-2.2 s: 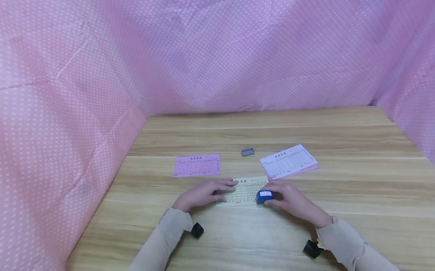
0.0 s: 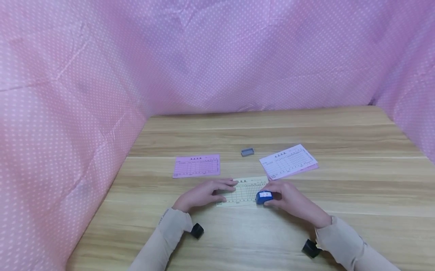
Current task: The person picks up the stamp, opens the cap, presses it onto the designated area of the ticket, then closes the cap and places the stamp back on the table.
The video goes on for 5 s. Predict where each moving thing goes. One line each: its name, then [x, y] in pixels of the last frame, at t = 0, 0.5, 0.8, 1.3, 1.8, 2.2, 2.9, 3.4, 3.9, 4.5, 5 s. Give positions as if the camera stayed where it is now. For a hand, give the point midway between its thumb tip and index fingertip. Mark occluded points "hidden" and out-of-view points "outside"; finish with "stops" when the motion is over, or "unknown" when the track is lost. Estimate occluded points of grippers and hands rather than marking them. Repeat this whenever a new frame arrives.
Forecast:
blue stamp: [264, 197] [264, 196] [265, 196] [265, 197] [264, 197] [265, 196] [265, 196] [265, 196] [266, 195] [269, 192] [269, 190]
right hand: [262, 201] [262, 201] [262, 201] [262, 201] [262, 201] [262, 201] [262, 200] [263, 200] [263, 199] [266, 194] [267, 190]

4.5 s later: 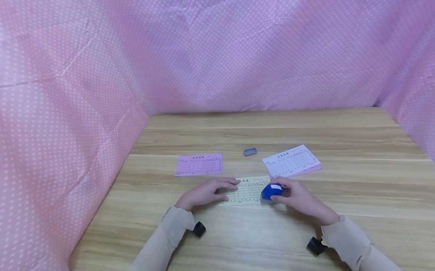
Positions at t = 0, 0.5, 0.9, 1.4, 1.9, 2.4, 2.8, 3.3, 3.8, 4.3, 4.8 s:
yellow ticket: [245, 191] [245, 191] [245, 191] [245, 191] [245, 191] [245, 191] [244, 191] [244, 184] [242, 172] [244, 160] [250, 156]
left hand: [233, 197] [231, 189] [227, 184] [225, 184] [224, 185] [224, 186] [223, 185] [219, 181] [217, 173] [220, 167] [227, 163]

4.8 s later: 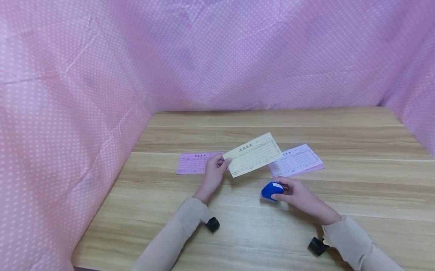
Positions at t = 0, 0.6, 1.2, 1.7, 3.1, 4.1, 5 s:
yellow ticket: [252, 155] [265, 151] [271, 150] [277, 149] [286, 147] [287, 153] [286, 157]
left hand: [229, 162] [240, 159] [247, 157] [253, 156] [263, 153] [267, 157] [271, 160]

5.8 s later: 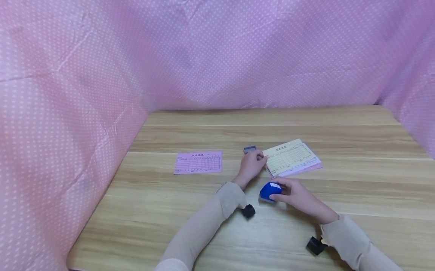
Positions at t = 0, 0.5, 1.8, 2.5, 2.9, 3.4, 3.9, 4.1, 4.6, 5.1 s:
left hand: [267, 159] [267, 160] [266, 154] [268, 152] [267, 152] [258, 150] [242, 146] [234, 145] [222, 146] [211, 150]

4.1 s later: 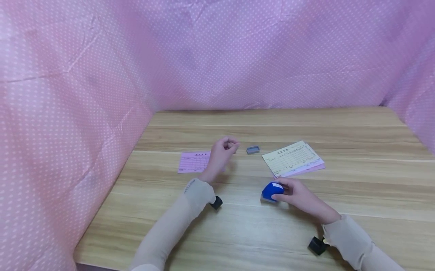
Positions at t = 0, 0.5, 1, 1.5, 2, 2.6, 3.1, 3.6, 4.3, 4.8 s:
pink ticket: [197, 162] [197, 162] [197, 162] [197, 162] [197, 162] [197, 162] [197, 162] [202, 161] [203, 160] [201, 153]
left hand: [237, 145] [225, 146] [214, 149] [201, 152] [194, 152] [183, 155] [180, 160] [180, 161] [181, 160] [179, 155]

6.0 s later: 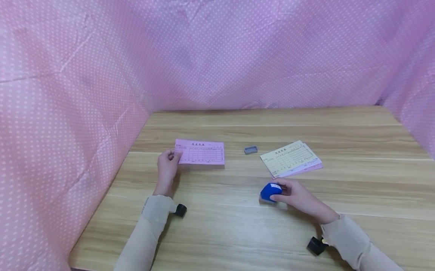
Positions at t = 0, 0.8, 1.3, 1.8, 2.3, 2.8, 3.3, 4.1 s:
pink ticket: [200, 152] [208, 155] [213, 157] [217, 158] [220, 160] [227, 163] [233, 167] [241, 177]
left hand: [178, 153] [186, 154] [192, 155] [195, 156] [198, 158] [205, 160] [210, 164] [220, 173]

